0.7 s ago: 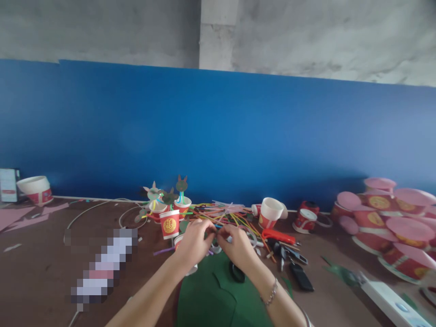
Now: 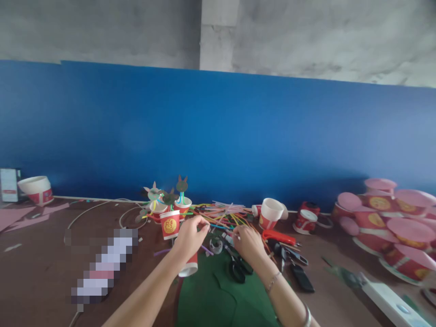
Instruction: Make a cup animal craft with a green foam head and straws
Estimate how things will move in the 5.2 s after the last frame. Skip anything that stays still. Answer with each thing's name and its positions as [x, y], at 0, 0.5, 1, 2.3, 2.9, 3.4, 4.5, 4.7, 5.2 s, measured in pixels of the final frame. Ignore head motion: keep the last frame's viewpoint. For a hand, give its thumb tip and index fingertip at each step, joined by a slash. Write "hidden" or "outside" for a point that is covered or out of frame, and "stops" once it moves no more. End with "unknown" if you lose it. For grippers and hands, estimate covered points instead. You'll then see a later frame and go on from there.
red paper cup with green foam head and purple straws: [188, 260] [188, 260] [188, 260] [197, 260] [205, 261] [208, 267] stops
small white and blue glue tube: [229, 240] [230, 241] [219, 240] [243, 248] stops
small green foam ear piece: [209, 225] [209, 226] [209, 228] hidden [198, 209] [199, 212] stops
left hand: [207, 225]/[209, 228] [207, 226]/[210, 229] [207, 227]/[210, 229] [203, 221]/[207, 223] [198, 210]/[198, 214] [199, 212]/[200, 216] [202, 215]/[202, 217] [203, 217]/[202, 216] [202, 218]/[200, 212]
right hand: [234, 233]/[232, 235] [237, 243]/[235, 239] [219, 243]/[220, 241] [205, 251]/[204, 231] [207, 254]/[214, 256] [205, 259]/[214, 261] stops

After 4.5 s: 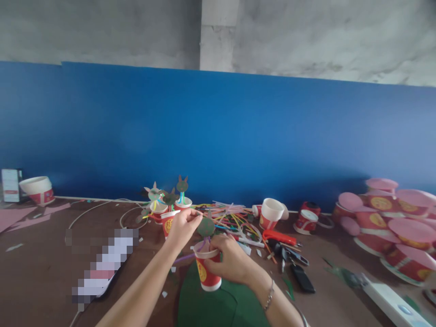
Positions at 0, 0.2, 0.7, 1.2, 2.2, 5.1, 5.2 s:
left hand: [202, 215]/[202, 217] [203, 217]/[203, 217] [203, 219]/[200, 212] [208, 219]/[206, 222] [212, 223]/[207, 227] [208, 220]/[197, 231] [209, 221]/[198, 231]
right hand: [205, 259]/[213, 262] [206, 259]/[214, 262] [205, 259]/[215, 262] [207, 265]/[215, 265] [206, 261]/[212, 261] [242, 231]/[242, 232] [240, 229]/[239, 229]

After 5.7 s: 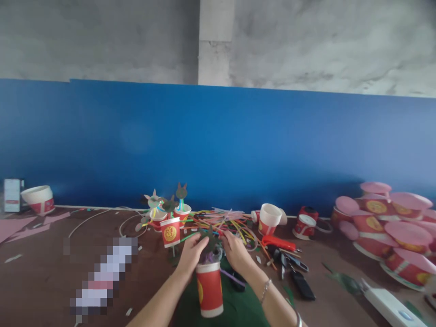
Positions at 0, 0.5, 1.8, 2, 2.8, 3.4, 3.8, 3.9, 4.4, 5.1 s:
white pen with red end: hidden hidden [244, 253] [240, 251] [233, 252] [232, 253] [232, 253] [232, 253] [234, 252] [231, 246]
left hand: [211, 237]/[212, 240] [209, 241]/[211, 245] [216, 250]/[214, 242] [216, 256]/[214, 240] [215, 254]/[214, 237] [213, 254]/[214, 237] [213, 255]/[213, 238] [213, 255]/[214, 238] [213, 255]/[213, 238] [215, 248]/[212, 233]
right hand: [224, 236]/[219, 240] [218, 250]/[215, 252] [234, 238]/[230, 239] [231, 242]/[227, 244] [224, 244]/[225, 255] [223, 244]/[225, 256] [224, 245]/[224, 257] [223, 245]/[224, 257] [225, 244]/[226, 256] [221, 245]/[222, 240]

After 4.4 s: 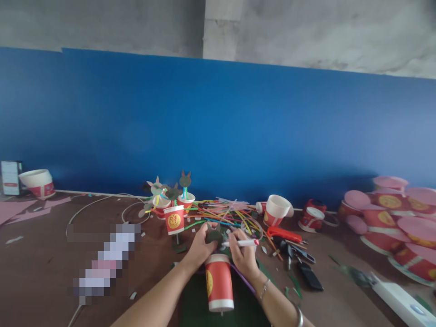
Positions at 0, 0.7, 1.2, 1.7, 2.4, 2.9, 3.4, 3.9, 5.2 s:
red paper cup with green foam head and purple straws: [219, 282] [222, 279] [228, 266] [226, 260] stops
white pen with red end: [242, 243] [239, 236] [249, 231] [274, 225] [240, 247] [240, 247] [240, 245] [240, 246] [247, 241]
left hand: [218, 245]/[218, 228] [220, 237]/[217, 223] [222, 233]/[221, 239] [216, 229]/[214, 236] stops
right hand: [231, 234]/[231, 246] [227, 235]/[228, 230] [235, 227]/[238, 223] [274, 216]/[260, 213] [230, 235]/[231, 241] [229, 235]/[230, 240] [229, 235]/[231, 241] [230, 235]/[231, 242] [239, 229]/[238, 237]

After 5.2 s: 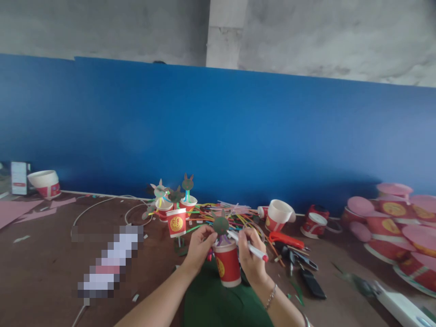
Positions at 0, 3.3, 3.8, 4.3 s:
red paper cup with green foam head and purple straws: [228, 263] [195, 261] stops
white pen with red end: [249, 246] [231, 246] [229, 251] [227, 253]
left hand: [218, 233]/[214, 237] [207, 236]/[209, 239] [203, 234]/[198, 239] [198, 231]/[193, 235]
right hand: [241, 233]/[240, 241] [225, 233]/[226, 250] [219, 242]/[223, 258] [219, 246]/[223, 260]

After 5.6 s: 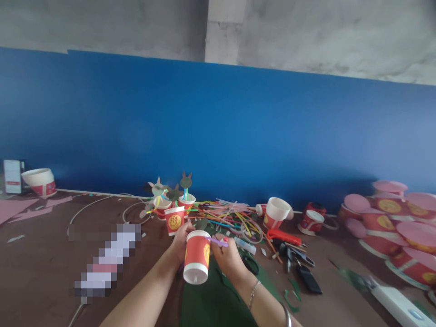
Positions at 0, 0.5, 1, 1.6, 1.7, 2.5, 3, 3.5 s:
red paper cup with green foam head and purple straws: [198, 257] [198, 254] [213, 252] [207, 240] [205, 241] [218, 245] [222, 237] [216, 239]
small green foam ear piece: hidden hidden hidden [198, 198] [202, 198] [212, 195] [218, 192] [213, 194]
left hand: [196, 230]/[191, 233] [194, 227]/[191, 230] [199, 225]/[202, 222] [196, 217]/[193, 221] [197, 216]/[196, 221] [200, 223]/[198, 218] [210, 225]/[212, 224] [206, 225]/[211, 220]

